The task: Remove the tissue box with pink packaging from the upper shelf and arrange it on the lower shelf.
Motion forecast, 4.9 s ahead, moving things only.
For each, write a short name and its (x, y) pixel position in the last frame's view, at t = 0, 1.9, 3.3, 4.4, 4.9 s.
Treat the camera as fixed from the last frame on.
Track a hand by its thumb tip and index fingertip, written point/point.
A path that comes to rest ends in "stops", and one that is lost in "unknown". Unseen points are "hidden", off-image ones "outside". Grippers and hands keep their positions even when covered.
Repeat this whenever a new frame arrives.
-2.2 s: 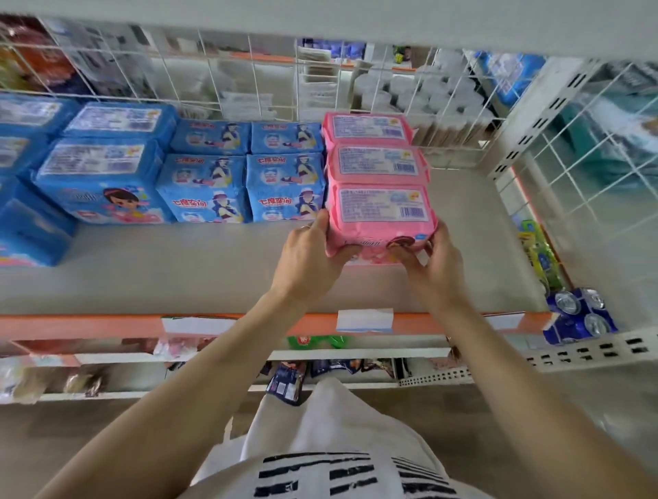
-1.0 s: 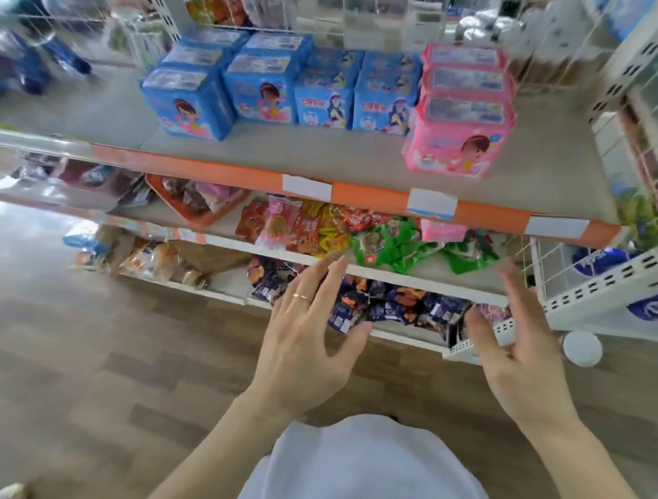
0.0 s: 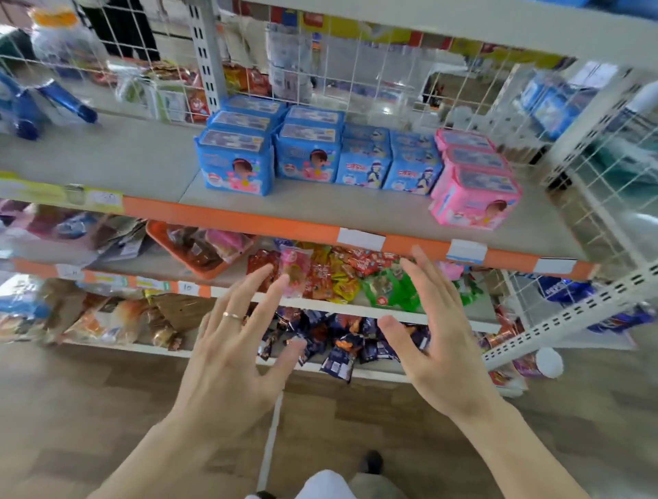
pink tissue pack: hidden hidden (557, 269) (489, 282) (513, 235)

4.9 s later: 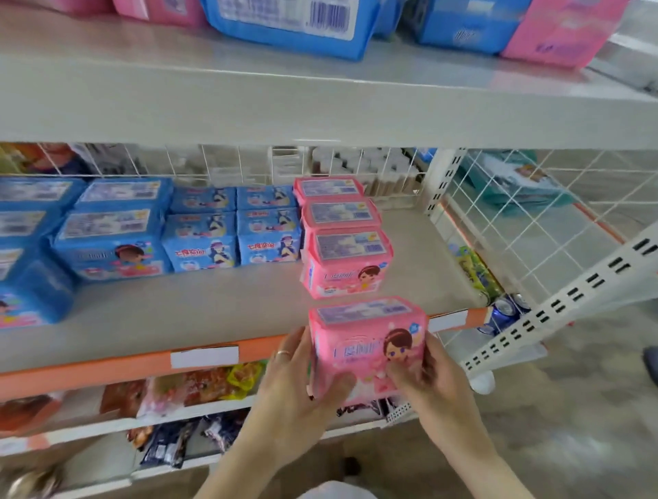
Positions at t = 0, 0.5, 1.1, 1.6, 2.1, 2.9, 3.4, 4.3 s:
pink tissue pack: (367, 350) (358, 289) (362, 280) (356, 283) (365, 282) (358, 284) (361, 295) (361, 295)
left hand: (353, 372)/(346, 323) (339, 324)/(334, 296) (340, 317)/(337, 288) (342, 315)/(318, 282) (369, 313)/(329, 264) (367, 311)/(330, 270) (323, 392)/(267, 322) (339, 486)/(298, 365)
right hand: (384, 364)/(389, 340) (374, 315)/(388, 285) (384, 297)/(385, 272) (369, 301)/(381, 253) (372, 314)/(380, 247) (364, 316)/(375, 267) (375, 351)/(404, 285) (464, 456)/(462, 345)

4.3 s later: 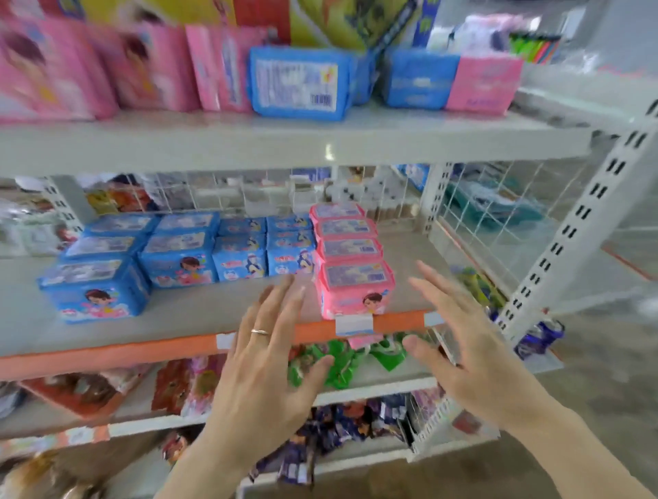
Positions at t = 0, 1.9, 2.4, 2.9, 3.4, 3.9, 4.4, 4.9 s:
pink tissue pack: (49, 70) (22, 61) (203, 221) (447, 437) (487, 416) (407, 355) (412, 326) (435, 212)
left hand: (329, 359)/(303, 287) outside unknown
right hand: (405, 337)/(405, 276) (24, 62)/(63, 71) unknown

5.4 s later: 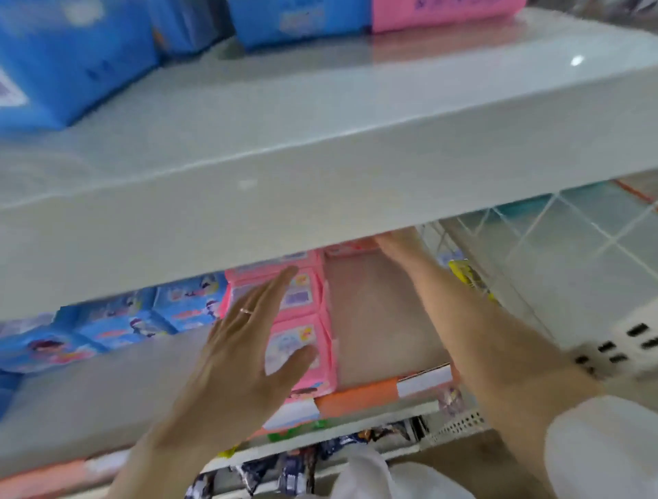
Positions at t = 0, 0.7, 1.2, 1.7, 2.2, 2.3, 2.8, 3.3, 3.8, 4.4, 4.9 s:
pink tissue pack: (295, 355) (295, 355) (295, 355) (280, 359) (274, 362) (275, 363) (277, 362) (270, 366) (272, 363) stops
pink tissue pack: (352, 246) (353, 219) stops
left hand: (315, 350)/(294, 262) (280, 399)/(266, 338) (280, 403)/(252, 341) (250, 403)/(251, 356) (245, 400)/(246, 346) (245, 405)/(246, 348) (262, 399)/(251, 360) (261, 397)/(260, 351) (260, 392)/(250, 350) (259, 391)/(261, 347) (255, 387)/(260, 346)
right hand: (357, 229)/(366, 212) (358, 233)/(369, 208) (328, 256)/(372, 213) (292, 387)/(304, 316) (292, 388)/(302, 317) (290, 391)/(301, 324) (289, 411)/(302, 325) (267, 412)/(266, 302) (268, 408)/(266, 301) stops

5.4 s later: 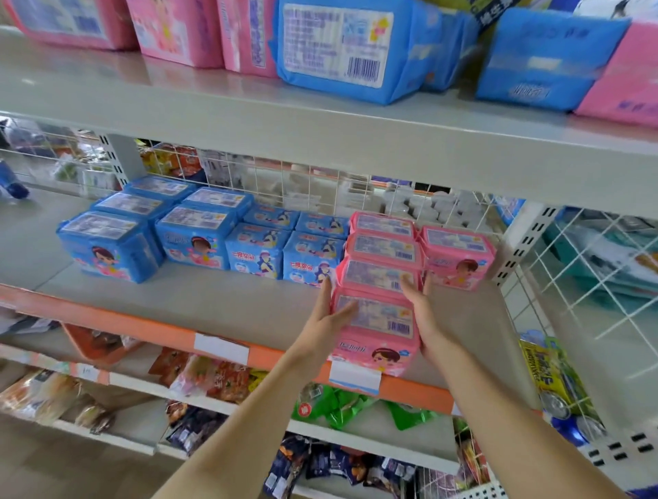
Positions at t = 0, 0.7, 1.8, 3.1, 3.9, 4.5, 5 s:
left hand: (363, 305)/(332, 275) (331, 310)/(313, 288) (95, 260)/(72, 224) (137, 237)/(127, 202) (170, 305)/(176, 254) (257, 381)/(256, 303) (270, 223)/(266, 118)
right hand: (393, 270)/(417, 266) (437, 276)/(442, 270) (139, 273)/(190, 241) (134, 266)/(181, 252) (174, 311)/(220, 265) (318, 391)/(358, 311) (323, 242)/(379, 145)

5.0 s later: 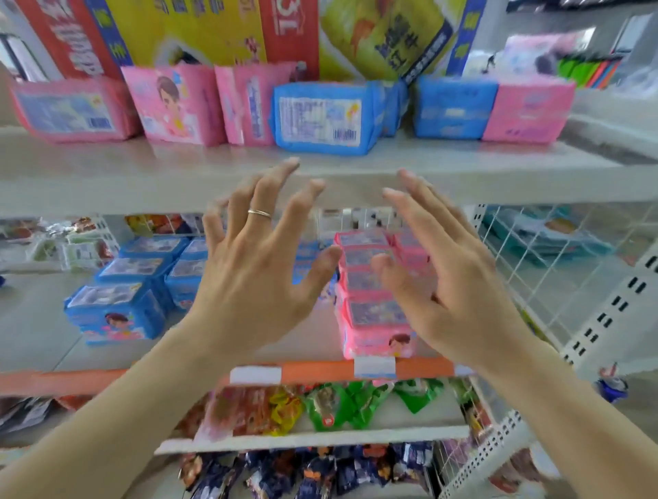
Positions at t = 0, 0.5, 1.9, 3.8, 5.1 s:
pink tissue pack: (249, 104) (249, 104) (232, 87) (487, 391) (456, 409)
left hand: (334, 248)/(315, 185) (244, 153)/(231, 99) (141, 105)/(126, 56) (459, 380)/(442, 358) (446, 462)/(387, 417)
right hand: (379, 251)/(389, 191) (289, 129)/(312, 69) (233, 68)/(224, 57) (579, 391)/(533, 352) (462, 486)/(507, 402)

